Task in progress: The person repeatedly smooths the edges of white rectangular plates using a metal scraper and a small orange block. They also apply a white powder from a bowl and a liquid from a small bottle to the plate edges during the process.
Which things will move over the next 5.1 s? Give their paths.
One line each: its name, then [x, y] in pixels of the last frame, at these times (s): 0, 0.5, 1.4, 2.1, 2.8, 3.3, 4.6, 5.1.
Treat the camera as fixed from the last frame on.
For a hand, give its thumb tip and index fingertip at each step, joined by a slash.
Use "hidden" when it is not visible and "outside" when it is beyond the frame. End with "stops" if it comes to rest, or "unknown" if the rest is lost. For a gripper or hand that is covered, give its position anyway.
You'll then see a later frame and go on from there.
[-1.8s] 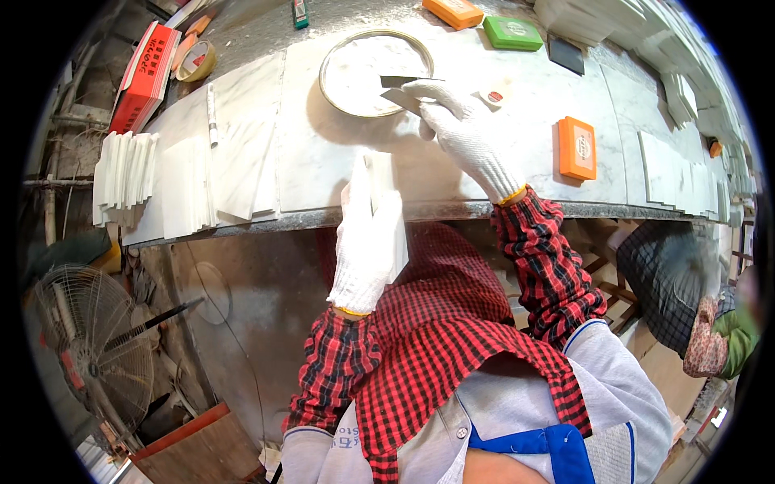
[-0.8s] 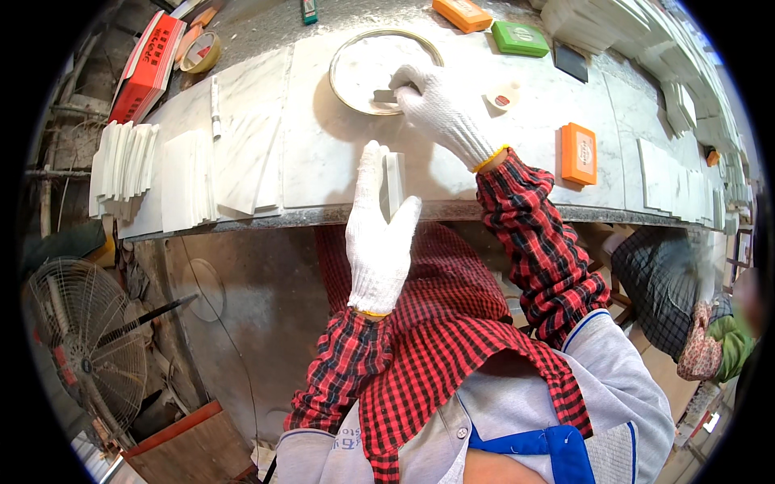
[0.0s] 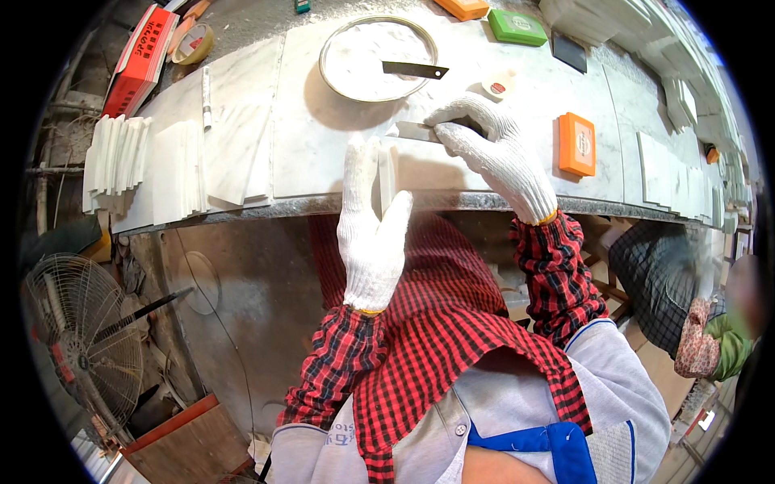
metal scraper blade: [421, 132] [423, 144] [419, 146] [424, 141] [418, 143] [443, 144] [408, 91] [408, 91]
small white squeeze bottle with red label: [496, 86] [496, 86] [496, 86] [496, 86] [496, 86] [496, 86] [496, 86] [515, 92]
left hand: [400, 197]/[357, 139] [405, 202]/[357, 145] [398, 203]/[352, 146] [405, 202]/[358, 145] [410, 199]/[379, 144] [412, 197]/[374, 134] [406, 199]/[377, 128] [407, 198]/[379, 129]
right hand: [441, 129]/[432, 124] [442, 142]/[433, 133] [442, 148]/[431, 134] [446, 142]/[436, 127] [447, 142]/[438, 130] [469, 138]/[460, 128] [510, 91]/[540, 74] [500, 97]/[497, 80]

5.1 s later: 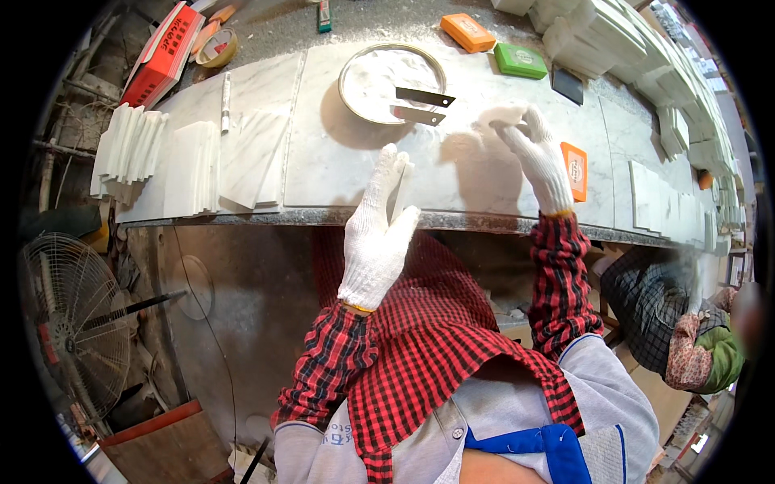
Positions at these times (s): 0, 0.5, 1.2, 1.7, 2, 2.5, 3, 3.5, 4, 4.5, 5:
white rectangular marble plate: [398, 194] [404, 193] [404, 195] [404, 195] [405, 196] [403, 193] [400, 191] [394, 179] [396, 177] [396, 177] [392, 172]
small white squeeze bottle with red label: [513, 121] [479, 198] [472, 188] [474, 188] [475, 187] [474, 185] [504, 168] [510, 102] [500, 109] stops
right hand: [500, 125]/[499, 110] [486, 193]/[473, 183] [484, 178]/[472, 178] [481, 174]/[472, 172] [480, 175]/[473, 173] [476, 174]/[470, 168] [514, 157]/[497, 153] [501, 109]/[507, 96] [493, 133]/[516, 115] [426, 112]/[421, 99] [455, 116]/[443, 107]

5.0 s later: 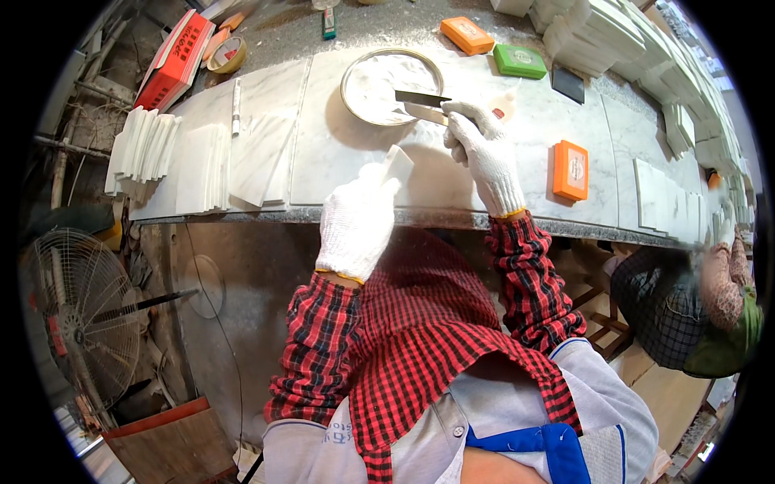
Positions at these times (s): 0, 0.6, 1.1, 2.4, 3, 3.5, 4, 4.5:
white rectangular marble plate: [394, 172] [372, 119] [366, 99] [364, 179] [387, 185] stops
metal scraper blade: [429, 114] [418, 82] [417, 70] [425, 98] [470, 173] [467, 182] [429, 162] [432, 160]
left hand: [392, 178]/[381, 178] [367, 131]/[353, 129] [368, 113]/[349, 117] [373, 138]/[379, 146] [381, 191]/[382, 170] [370, 184]/[391, 177] [366, 181]/[387, 169] [372, 181]/[389, 170]
right hand: [454, 116]/[443, 108] [455, 88]/[440, 80] [452, 79]/[441, 71] [459, 115]/[451, 104] [489, 180]/[483, 166] [494, 178]/[487, 178] [405, 176]/[404, 170] [406, 173]/[408, 166]

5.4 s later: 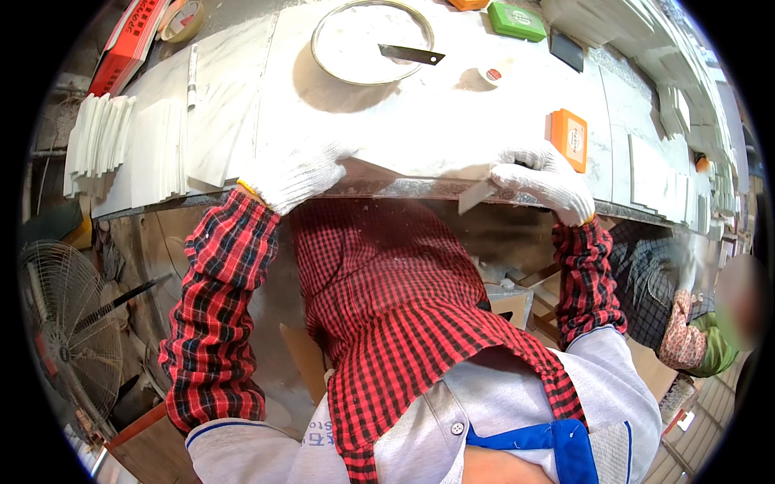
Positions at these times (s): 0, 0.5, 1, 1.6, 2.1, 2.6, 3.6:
white rectangular marble plate: [373, 160] [368, 141] [356, 139] [348, 143] stops
metal scraper blade: [480, 192] [412, 131] [396, 125] [382, 115] [386, 118] [384, 113] [431, 108]
left hand: [334, 157]/[355, 145] [345, 154]/[349, 138] [344, 148]/[351, 131] [337, 154]/[344, 127] [341, 152]/[347, 132] [338, 158]/[342, 129] [341, 153]/[343, 127]
right hand: [491, 170]/[490, 177] [433, 155]/[417, 137] [409, 145]/[390, 125] [404, 140]/[384, 125] [406, 140]/[383, 123] [403, 139]/[384, 122] [449, 139]/[422, 115]

